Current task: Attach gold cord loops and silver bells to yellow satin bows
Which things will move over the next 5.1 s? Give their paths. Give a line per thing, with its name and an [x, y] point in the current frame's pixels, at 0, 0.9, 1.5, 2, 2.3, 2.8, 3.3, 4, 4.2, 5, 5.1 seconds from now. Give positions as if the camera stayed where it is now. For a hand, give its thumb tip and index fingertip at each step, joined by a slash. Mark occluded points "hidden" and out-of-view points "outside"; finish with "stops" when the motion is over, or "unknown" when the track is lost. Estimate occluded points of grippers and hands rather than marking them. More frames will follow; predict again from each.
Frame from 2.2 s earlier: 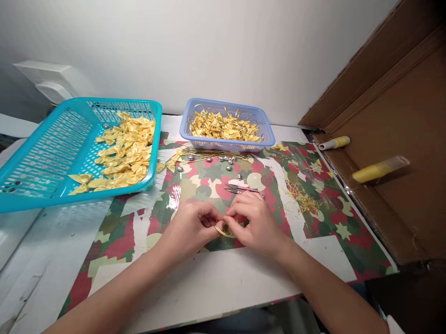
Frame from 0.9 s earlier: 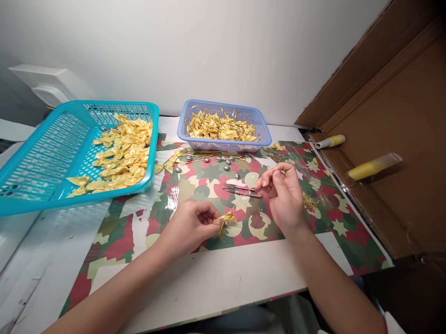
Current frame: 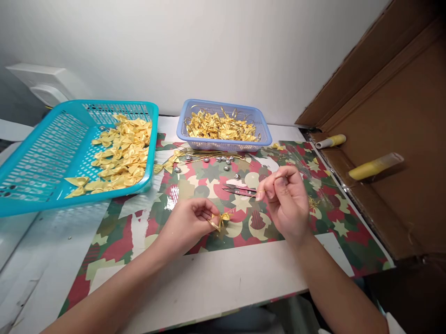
yellow satin bow with gold cord and bell: [222, 220] [226, 231] [214, 230] [220, 215] [221, 216] [215, 218] [210, 219] [207, 220] [207, 220] [208, 209] [205, 211]
left hand: [219, 223]/[218, 221] [210, 234]/[228, 232] [217, 199]/[214, 213] [232, 216]/[232, 223] [224, 206]/[227, 220] [222, 203]/[220, 219] [218, 201]/[213, 199] [218, 206]/[213, 200] [219, 209]/[207, 204] [216, 197]/[213, 196] [214, 196]/[211, 194]
right hand: [277, 177]/[278, 182] [260, 183]/[259, 186] [241, 199]/[238, 204] [227, 208]/[224, 214] [227, 205]/[221, 206] [226, 210]/[229, 214] [227, 205]/[228, 213] [225, 202]/[225, 209] stops

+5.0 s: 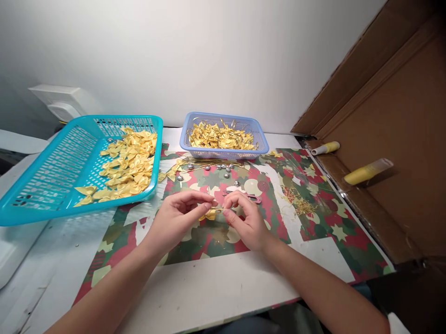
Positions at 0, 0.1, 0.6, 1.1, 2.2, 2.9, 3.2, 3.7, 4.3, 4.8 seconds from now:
yellow satin bow with gold cord and bell: [210, 214] [207, 217] [214, 228] [240, 233] [214, 235] [219, 233] [221, 236] [217, 232] [222, 238] [224, 238]
left hand: [217, 203]/[214, 203] [216, 202]/[213, 201] [210, 206]/[210, 205] [204, 196]/[205, 191] [214, 212]/[217, 213] [223, 215]/[201, 210] [230, 224]/[225, 225] [221, 207]/[223, 212] [232, 226]/[231, 230] [234, 225]/[230, 235]
right hand: [225, 210]/[227, 215] [225, 209]/[225, 213] [217, 222]/[213, 216] [231, 212]/[228, 217] [220, 235]/[219, 245] [225, 218]/[219, 209] [230, 211]/[228, 216] [227, 228]/[221, 235] [226, 217]/[224, 223] [223, 216]/[221, 218]

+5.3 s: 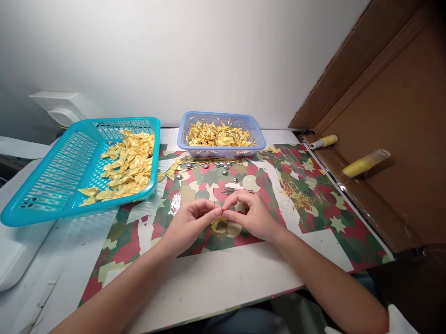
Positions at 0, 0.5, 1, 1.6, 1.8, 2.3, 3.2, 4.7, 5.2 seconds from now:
left hand: [224, 210]/[223, 217] [221, 209]/[223, 217] [221, 208]/[215, 210] [221, 210]/[219, 212] [219, 211]/[220, 213] [216, 213]/[218, 217] [221, 211]/[222, 219] [212, 219]/[221, 217] [219, 217]/[222, 216]
right hand: [222, 213]/[225, 214] [227, 208]/[230, 212] [226, 209]/[229, 215] [226, 206]/[228, 213] [227, 205]/[229, 211] [228, 203]/[230, 208] [223, 210]/[223, 216] [237, 200]/[239, 207] [243, 190]/[244, 196]

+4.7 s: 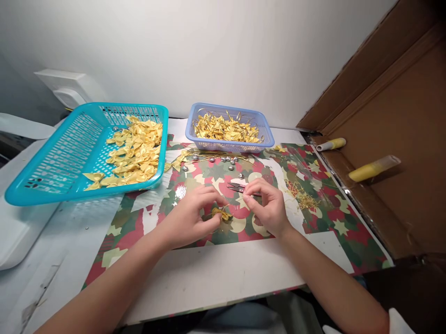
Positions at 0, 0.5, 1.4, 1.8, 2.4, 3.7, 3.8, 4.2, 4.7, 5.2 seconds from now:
left hand: [217, 213]/[226, 211] [224, 211]/[227, 210] [217, 215]/[225, 200] [216, 212]/[225, 201] [218, 211]/[225, 202] [218, 211]/[218, 216] [218, 211]/[217, 216] [219, 211]/[219, 215] [216, 213]/[215, 217] [217, 212]/[219, 216]
right hand: [244, 196]/[246, 203] [251, 186]/[252, 192] [253, 186]/[254, 193] [262, 180]/[261, 184] [228, 214]/[227, 219] [227, 214]/[229, 221] stops

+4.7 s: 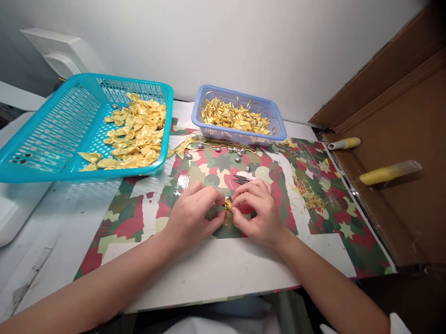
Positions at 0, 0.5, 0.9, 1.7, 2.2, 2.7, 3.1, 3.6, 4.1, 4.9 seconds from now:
yellow satin bow with gold cord and bell: [228, 205] [228, 206] [228, 209] [231, 209] [231, 218] [231, 218] [231, 214] [230, 207] [232, 203] [229, 197]
pink thread snips: [248, 181] [248, 181] [248, 181] [248, 181] [248, 181] [248, 181] [248, 181] [248, 181] [251, 181] [256, 185]
left hand: [219, 207]/[219, 210] [221, 206]/[223, 209] [222, 203]/[223, 212] [222, 201]/[219, 215] [221, 211]/[222, 213] [220, 212]/[221, 215] [222, 212]/[222, 211] [218, 202]/[218, 203] [233, 189]/[232, 195] [230, 188]/[231, 195]
right hand: [236, 206]/[237, 213] [234, 208]/[235, 215] [234, 211]/[236, 219] [246, 198]/[240, 206] [240, 187]/[237, 195] [239, 186]/[237, 193] [238, 188]/[236, 195] [242, 184]/[240, 192] [246, 179]/[247, 173] [258, 185]/[262, 190]

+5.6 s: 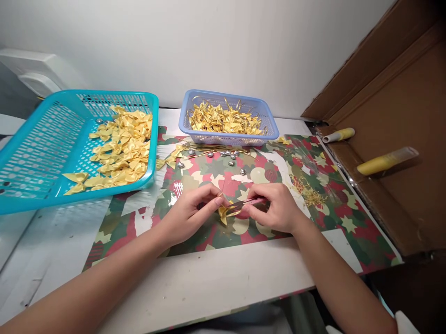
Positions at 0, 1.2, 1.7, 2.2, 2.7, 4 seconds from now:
pink thread snips: [247, 204] [243, 204] [250, 181] [253, 179] stops
left hand: [222, 199]/[225, 206] [224, 199]/[226, 206] [217, 223]/[215, 213] [225, 213]/[217, 223] [226, 213]/[218, 223] [223, 205]/[214, 224]
right hand: [246, 207]/[255, 210] [242, 206]/[253, 208] [247, 191]/[248, 182] [233, 216]/[240, 219] [238, 211]/[246, 220] [237, 212]/[244, 220]

